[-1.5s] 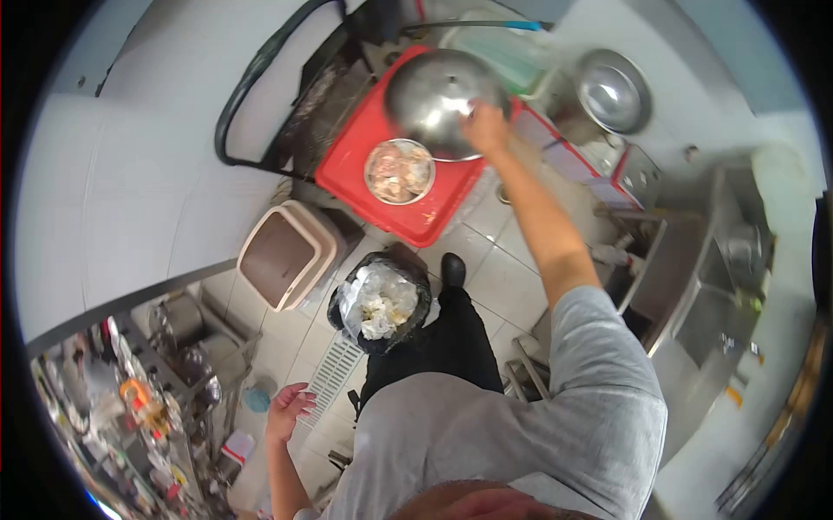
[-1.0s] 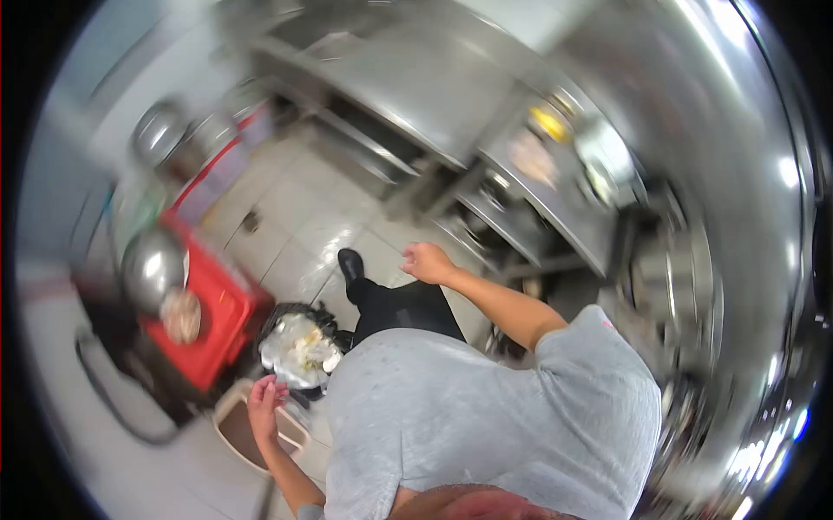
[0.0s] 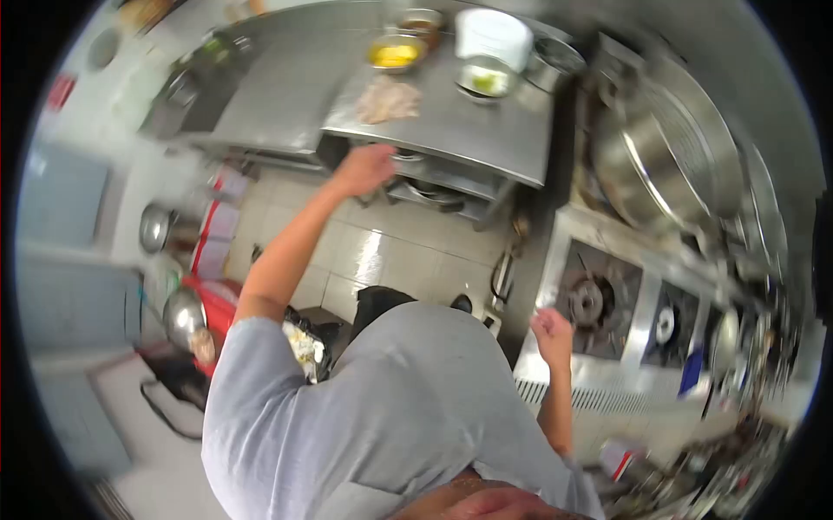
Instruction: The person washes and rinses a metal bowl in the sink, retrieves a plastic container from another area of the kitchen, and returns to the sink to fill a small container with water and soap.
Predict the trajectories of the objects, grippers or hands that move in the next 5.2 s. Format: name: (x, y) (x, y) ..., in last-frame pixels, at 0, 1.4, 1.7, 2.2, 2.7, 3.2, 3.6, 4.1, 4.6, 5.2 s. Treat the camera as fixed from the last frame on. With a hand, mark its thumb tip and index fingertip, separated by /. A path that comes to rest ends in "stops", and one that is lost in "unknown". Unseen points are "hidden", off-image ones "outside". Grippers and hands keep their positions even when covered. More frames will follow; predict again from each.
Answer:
clear plastic bottle with red cap: (266, 160) (266, 160) (263, 164) (249, 175) (234, 195) (244, 179) (244, 177) (222, 165) stops
left hand: (396, 167)/(392, 153) (219, 285)/(225, 287) (217, 273)/(224, 275) (214, 271)/(220, 274) (208, 272)/(213, 273) (220, 281)/(225, 282) (216, 273)/(221, 275) (158, 257)/(162, 257) (142, 197)/(146, 199) (129, 208)/(134, 217)
right hand: (534, 321)/(540, 312) (232, 196)/(236, 186) (245, 163)/(249, 147) (240, 171)/(241, 167) (231, 177)/(231, 175) (239, 171)/(240, 169) (244, 170)/(245, 165) (171, 197)/(172, 193) (165, 101)/(168, 86) (169, 104)/(168, 95)

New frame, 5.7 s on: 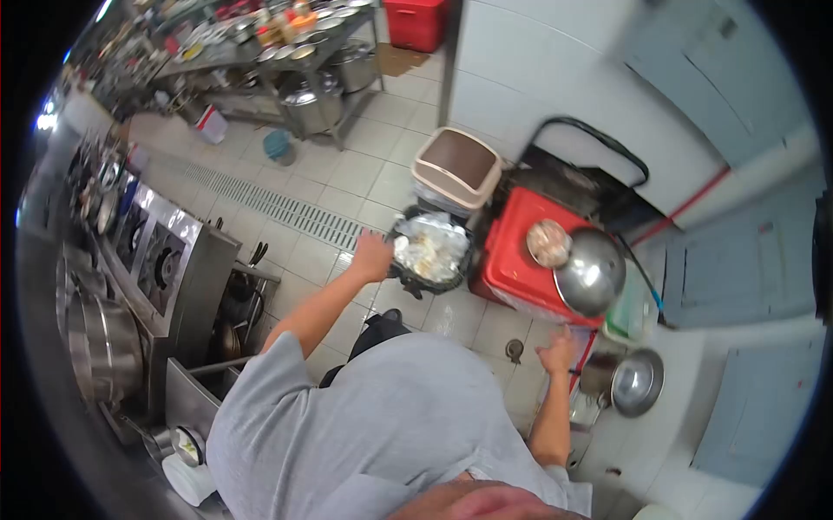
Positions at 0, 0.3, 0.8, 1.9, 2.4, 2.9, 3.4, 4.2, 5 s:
white plastic jar with yellow label: hidden hidden hidden hidden (586, 50) (586, 50) (589, 49) (574, 17) outside
left hand: (404, 267)/(399, 256) (297, 237)/(295, 231) (273, 138)/(273, 138) outside/(399, 1) outside outside outside outside outside/(483, 0)
right hand: (545, 340)/(554, 332) (486, 304)/(496, 304) (415, 213)/(426, 212) (439, 81)/(443, 87) (492, 28)/(493, 32) (540, 19)/(545, 24) (584, 45)/(591, 50) (566, 12)/(570, 17) outside

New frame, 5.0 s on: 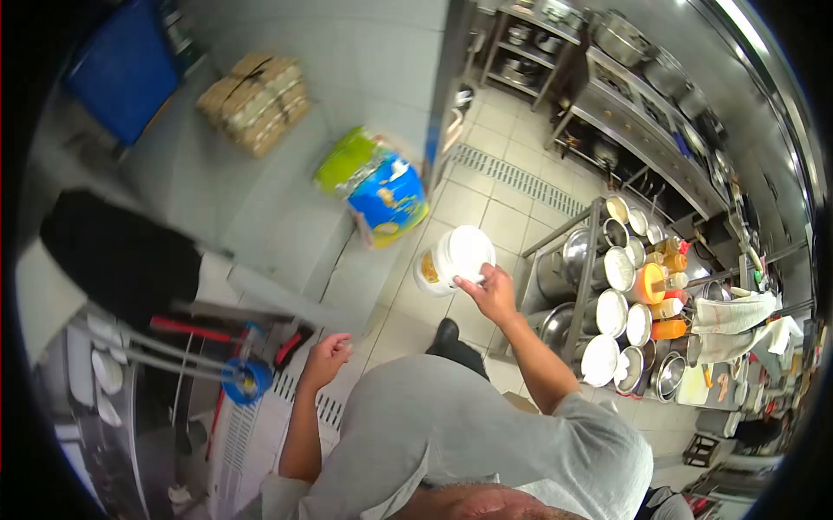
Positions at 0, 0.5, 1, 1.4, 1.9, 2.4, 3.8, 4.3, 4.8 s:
white plastic jar with yellow label: (454, 260) (563, 155) (581, 93) (563, 54) (508, 0) outside outside stops
left hand: (351, 350)/(349, 338) (492, 197)/(488, 195) (549, 79)/(545, 83) (520, 47)/(517, 52) (475, 19)/(473, 25) outside/(443, 2) outside stops
right hand: (457, 281)/(481, 282) (573, 163)/(585, 176) (589, 94)/(594, 101) (571, 53)/(574, 57) outside/(521, 1) outside outside stops

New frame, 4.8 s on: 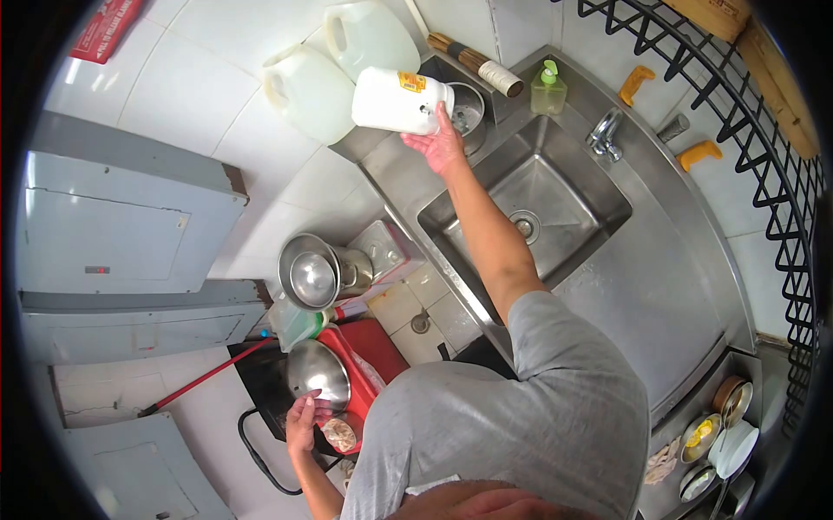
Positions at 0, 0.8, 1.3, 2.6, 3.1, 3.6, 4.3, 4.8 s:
white plastic jar with yellow label: (402, 101) (386, 109) (389, 110) (327, 425) outside outside outside outside
left hand: (311, 397)/(320, 393) (307, 398)/(317, 393) (308, 400)/(319, 396) outside outside outside outside outside
right hand: (439, 101)/(421, 110) (418, 103)/(412, 112) (419, 105)/(415, 115) (342, 434)/(349, 416) outside outside outside outside

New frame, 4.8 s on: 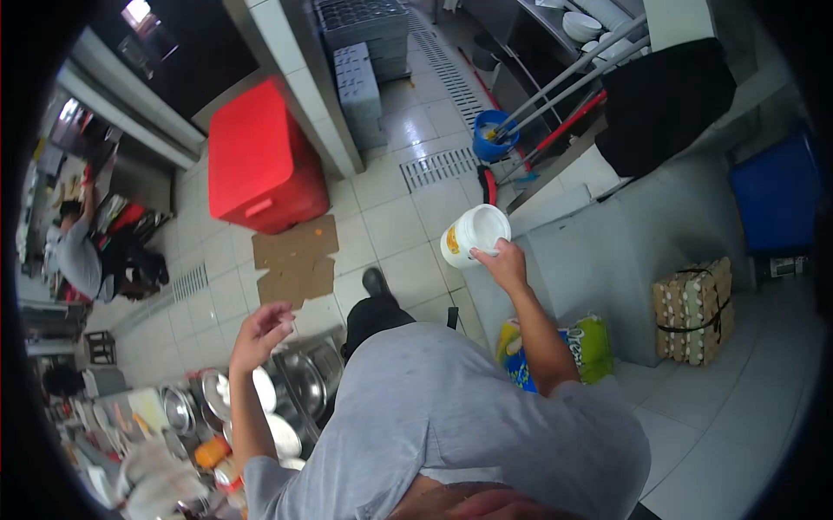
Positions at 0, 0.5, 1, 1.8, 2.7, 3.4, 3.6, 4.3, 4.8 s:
white plastic jar with yellow label: (475, 235) (478, 73) (548, 62) hidden hidden hidden hidden hidden hidden
left hand: (289, 326)/(289, 307) (316, 108)/(320, 110) (347, 121)/(344, 131) (378, 129)/(376, 146) (422, 448)/(422, 445) outside outside outside outside
right hand: (475, 252)/(496, 254) (478, 73)/(492, 86) (542, 59)/(551, 71) (473, 86)/(477, 85) (318, 408)/(320, 409) outside outside outside outside

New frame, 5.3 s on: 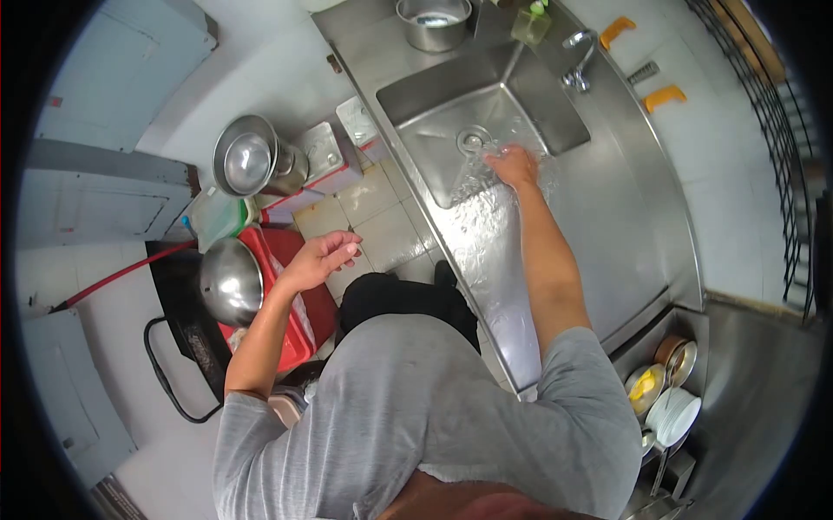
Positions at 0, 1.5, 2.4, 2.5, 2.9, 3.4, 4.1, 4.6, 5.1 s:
small round metal pot: (433, 21) (491, 129) (482, 130) stops
left hand: (350, 245)/(357, 241) (464, 104)/(474, 103) (505, 46)/(535, 67) (512, 50)/(543, 77) (487, 95)/(484, 111) (516, 74)/(529, 90) (464, 42)/(466, 53) (464, 97)/(458, 108) (533, 117)/(528, 122)
right hand: (491, 152)/(511, 143) (528, 89)/(527, 85) (534, 48)/(519, 46) (514, 43)/(505, 50) (506, 92)/(502, 96) (523, 74)/(515, 78) (515, 96)/(515, 97) (511, 190)/(514, 195) (339, 356)/(339, 359)

